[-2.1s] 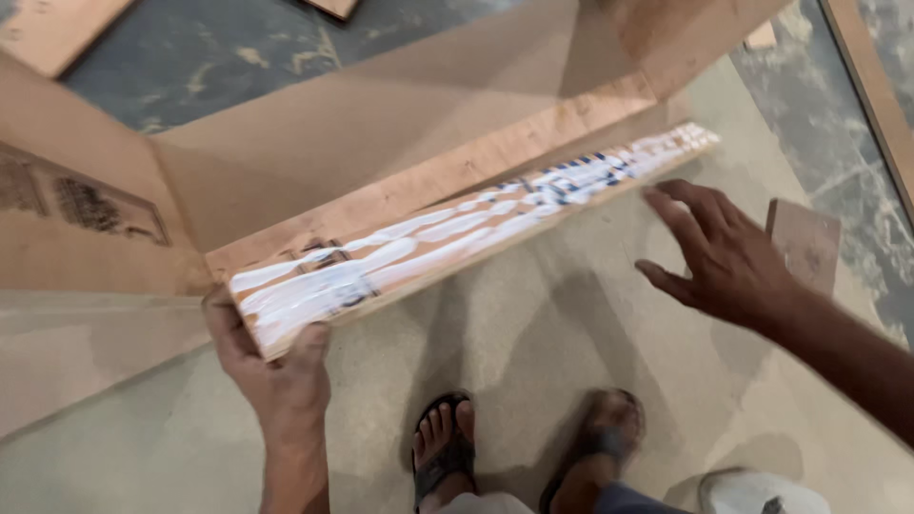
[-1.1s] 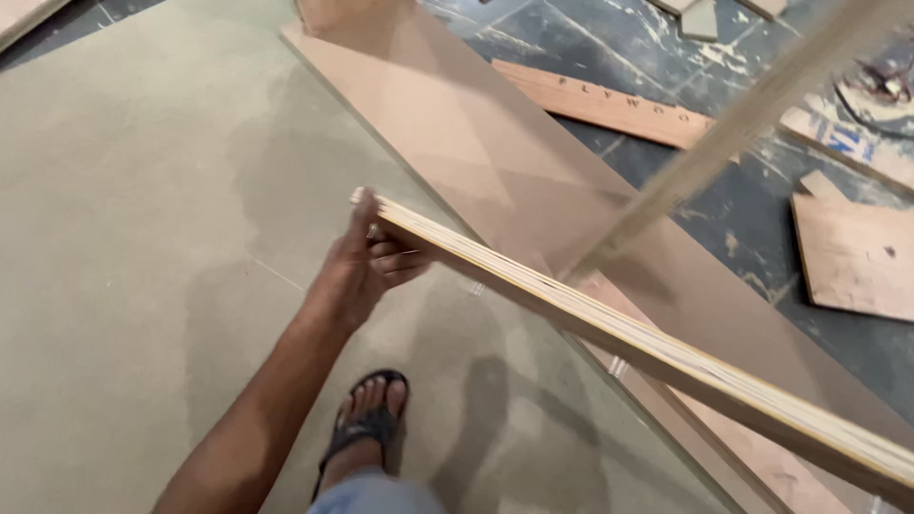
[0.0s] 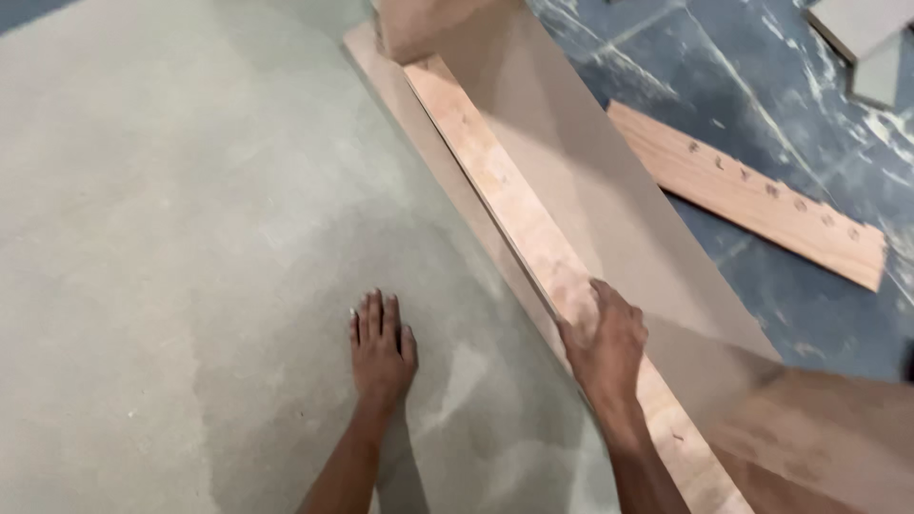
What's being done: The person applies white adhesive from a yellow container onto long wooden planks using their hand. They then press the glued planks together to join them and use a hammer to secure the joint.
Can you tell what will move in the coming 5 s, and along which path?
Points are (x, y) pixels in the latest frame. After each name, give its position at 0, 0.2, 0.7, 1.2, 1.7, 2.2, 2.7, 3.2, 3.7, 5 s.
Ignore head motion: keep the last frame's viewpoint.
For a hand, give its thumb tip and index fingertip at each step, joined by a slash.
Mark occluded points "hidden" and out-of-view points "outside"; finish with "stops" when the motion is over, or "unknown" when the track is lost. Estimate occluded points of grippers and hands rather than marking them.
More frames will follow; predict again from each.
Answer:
long narrow plywood plank with nails: (568, 290) (567, 281) (565, 262) (565, 262) (510, 209) (513, 209) (507, 209) (516, 205) (571, 249) (571, 249)
ball-peen hammer: hidden hidden hidden hidden hidden hidden hidden hidden outside (828, 481)
left hand: (406, 327)/(389, 294) (405, 327)/(387, 294) (401, 323)/(384, 292) (406, 328)/(388, 294) (400, 326)/(379, 293) (399, 326)/(379, 293) (396, 324)/(377, 289) (401, 330)/(380, 298) (475, 381)/(467, 348) (404, 215)/(407, 205)
right hand: (559, 317)/(593, 274) (556, 301)/(587, 262) (554, 293)/(588, 247) (552, 289)/(592, 244) (545, 289)/(588, 241) (544, 289)/(593, 240) (536, 286)/(586, 243) (555, 297)/(603, 240) outside (706, 456)/(713, 394)

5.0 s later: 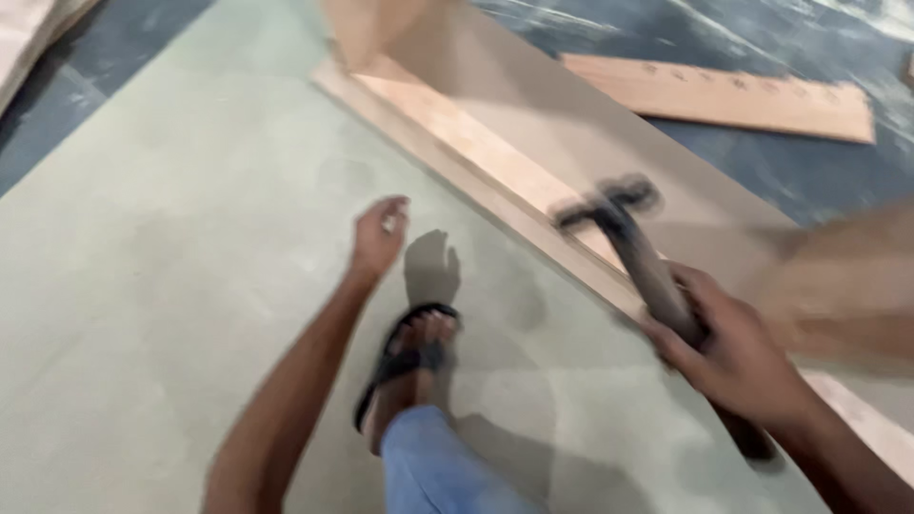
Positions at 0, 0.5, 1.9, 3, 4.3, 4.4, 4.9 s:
ball-peen hammer: (660, 293) (416, 92) (395, 69) (406, 72) (401, 64) (403, 82) (405, 59)
left hand: (400, 211)/(402, 202) (409, 133)/(374, 114) (420, 112)/(380, 102) (418, 117)/(377, 106) (429, 192)/(417, 160) stops
right hand: (659, 334)/(661, 284) (462, 177)/(474, 175) (448, 154)/(462, 153) (453, 157)/(466, 155) (438, 142)/(458, 130) (445, 156)/(461, 151) (447, 154)/(461, 149)

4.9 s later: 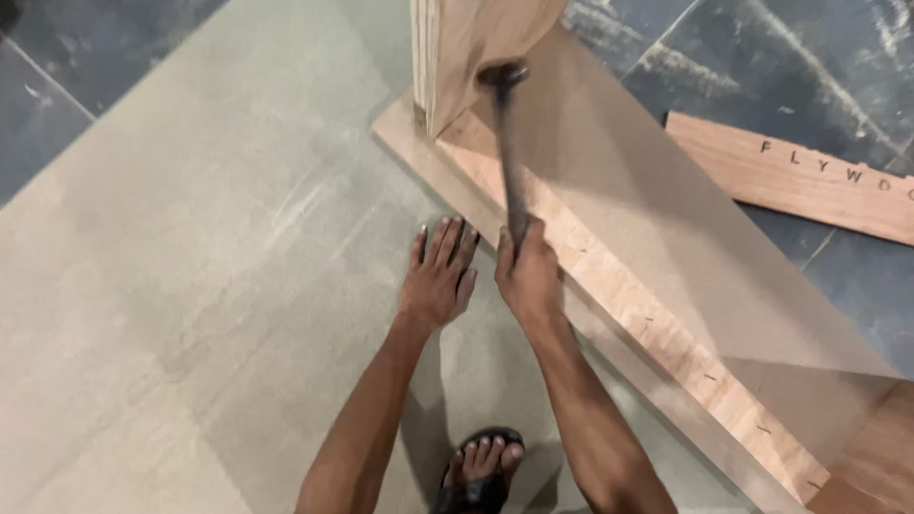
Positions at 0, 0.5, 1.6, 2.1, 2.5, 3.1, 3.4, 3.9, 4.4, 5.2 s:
ball-peen hammer: (511, 171) (507, 189) (556, 187) (552, 203) (558, 223) (619, 257) (626, 256) (657, 334) outside outside
left hand: (471, 272)/(468, 229) (468, 268)/(467, 226) (469, 269)/(468, 227) (467, 272)/(467, 230) (446, 227)/(429, 189) (457, 181)/(436, 135) (483, 217)/(465, 174) (617, 332)/(603, 332) (797, 509)/(817, 455) (779, 495)/(805, 435)
right hand: (506, 238)/(521, 232) (501, 248)/(522, 233) (517, 238)/(540, 228) (517, 248)/(535, 237) (527, 260)/(539, 259) (573, 296)/(576, 301) (576, 302)/(579, 306) (635, 361)/(661, 354) outside outside

